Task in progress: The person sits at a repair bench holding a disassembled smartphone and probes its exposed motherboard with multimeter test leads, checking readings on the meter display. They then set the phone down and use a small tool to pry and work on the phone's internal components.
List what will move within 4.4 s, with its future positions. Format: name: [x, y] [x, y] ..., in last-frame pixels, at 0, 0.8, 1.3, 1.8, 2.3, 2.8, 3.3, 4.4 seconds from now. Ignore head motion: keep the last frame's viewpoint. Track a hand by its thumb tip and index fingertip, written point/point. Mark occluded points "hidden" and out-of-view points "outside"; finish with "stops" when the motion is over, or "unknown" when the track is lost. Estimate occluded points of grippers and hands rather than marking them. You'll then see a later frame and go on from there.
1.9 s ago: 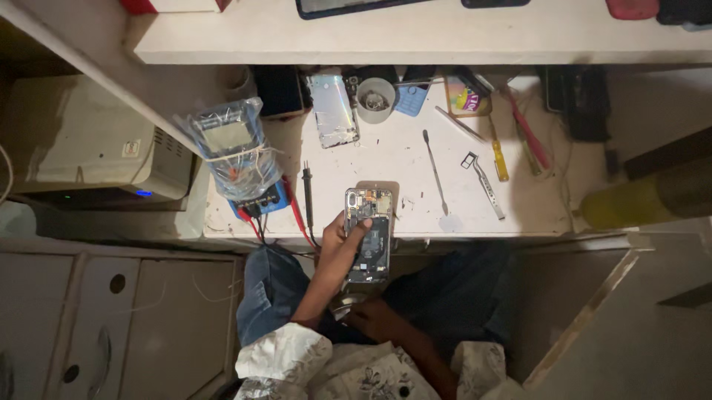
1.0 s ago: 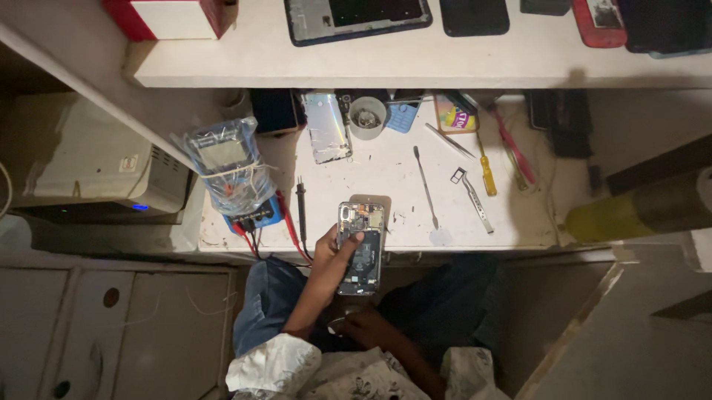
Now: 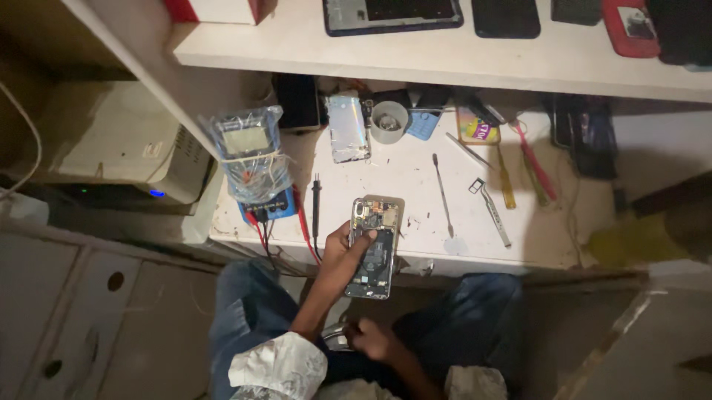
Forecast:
disassembled smartphone: [373, 249] [374, 242] [375, 241] [378, 245] [386, 252] [394, 252] stops
small silver screwdriver: hidden hidden hidden hidden hidden [428, 249] [437, 234] [420, 237]
left hand: [373, 234]/[377, 229] [374, 225]/[377, 222] [377, 223]/[379, 220] [379, 229]/[383, 224] [388, 240]/[390, 233] [394, 240]/[396, 227] [393, 238]/[396, 227] [371, 230]/[395, 228]
right hand: [339, 331]/[344, 337] [377, 257]/[376, 262] [374, 239]/[372, 243] [412, 267]/[409, 268] [422, 292]/[414, 287] [474, 201]/[464, 213] [456, 220]/[453, 214] [417, 238]/[417, 236]

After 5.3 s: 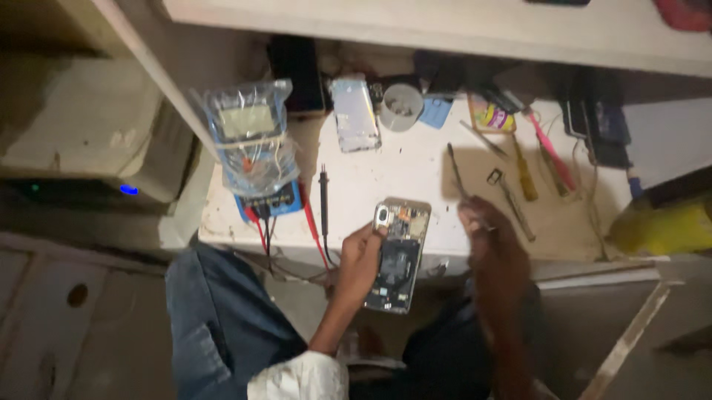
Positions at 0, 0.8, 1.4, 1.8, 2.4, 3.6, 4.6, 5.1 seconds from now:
disassembled smartphone: [396, 258] [392, 259] [391, 254] [391, 253] [392, 253] [400, 240] [424, 215] [414, 194]
small silver screwdriver: [478, 223] [408, 161] stops
curved metal tweezers: [516, 209] [514, 214] [512, 216] [446, 268] [442, 262] [489, 196] [497, 204] [497, 204]
left hand: [382, 230]/[397, 228] [378, 233]/[396, 233] [378, 227]/[394, 232] [383, 225]/[396, 226] [382, 224]/[396, 226] [388, 211]/[379, 189] [406, 199]/[405, 190] [274, 207]/[268, 204]
right hand: [474, 224]/[471, 210] [491, 193]/[493, 184] [524, 212]/[519, 203] [434, 264]/[436, 251] [429, 261]/[435, 244] [470, 216]/[496, 198] [454, 256]/[466, 238] [434, 260]/[445, 236]

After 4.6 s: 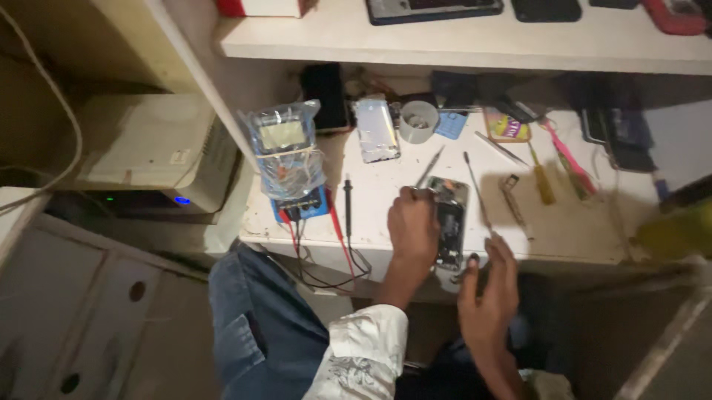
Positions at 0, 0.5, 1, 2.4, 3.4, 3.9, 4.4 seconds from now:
disassembled smartphone: [446, 223] [435, 203] stops
left hand: [428, 210]/[428, 201] [304, 216]/[299, 213] [309, 191]/[293, 170] [292, 192]/[298, 169] [301, 167]/[288, 180] [304, 173]/[309, 191] [302, 164]/[309, 186]
right hand: [476, 263]/[488, 245] [457, 267]/[467, 244] [454, 269]/[462, 248] [449, 273]/[457, 250] stops

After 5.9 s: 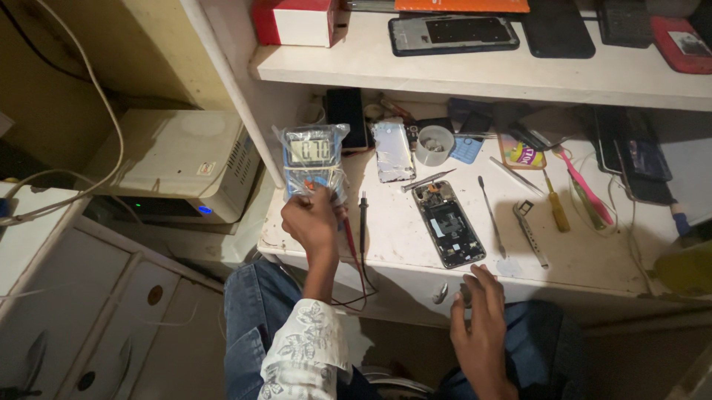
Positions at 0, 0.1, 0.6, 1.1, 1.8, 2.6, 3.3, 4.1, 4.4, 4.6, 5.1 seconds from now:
disassembled smartphone: [448, 224] [448, 224] [448, 224] [448, 224] [448, 224] [448, 224] [448, 224] [434, 234] [434, 241] stops
red multimeter probe: [348, 233] [348, 233] [348, 233] [348, 233] [348, 233] [362, 223] [429, 290] [414, 228] [417, 232] [421, 230] [425, 237]
black multimeter probe: [363, 223] [363, 223] [363, 223] [363, 223] [363, 223] [368, 220] [447, 282] [459, 256] [463, 253] [458, 248] [450, 249]
left hand: [322, 185]/[326, 201] [324, 189]/[324, 204] [322, 190]/[323, 207] [318, 197]/[322, 212] [311, 206]/[309, 193] [370, 246]/[356, 244] [420, 309]/[413, 312] [413, 241]/[413, 226] [419, 244]/[418, 230] [420, 248]/[417, 224] [424, 250]/[422, 232]
right hand: [460, 297]/[466, 280] [460, 298]/[466, 281] [460, 297]/[465, 281] [460, 299]/[465, 283] [460, 301]/[466, 283] [459, 300]/[466, 283] [439, 309]/[438, 285] [456, 257]/[455, 240] [453, 253]/[458, 247] [447, 246]/[450, 239] [439, 249]/[445, 243]

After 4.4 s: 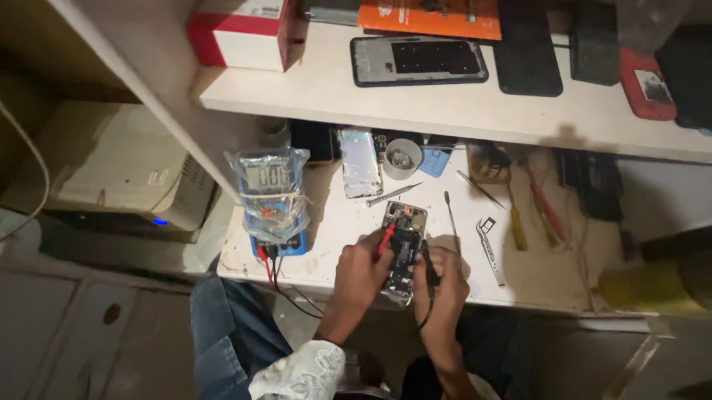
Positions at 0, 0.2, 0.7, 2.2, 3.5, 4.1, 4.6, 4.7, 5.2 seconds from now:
black multimeter probe: [428, 266] [424, 259] [416, 259] stops
right hand: [420, 260]/[425, 253] [414, 251]/[417, 244] [406, 253]/[413, 246] [409, 248]/[410, 241] stops

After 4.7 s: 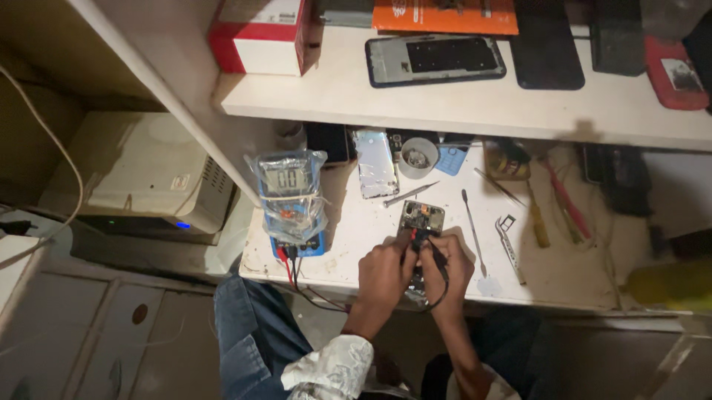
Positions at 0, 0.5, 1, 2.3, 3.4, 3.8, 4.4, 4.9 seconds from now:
left hand: [414, 248]/[410, 233] [413, 248]/[408, 233] [412, 248]/[409, 233] [413, 248]/[402, 256] [413, 247]/[408, 236] [412, 249]/[407, 238] [404, 243]/[402, 223] [403, 240]/[403, 224]

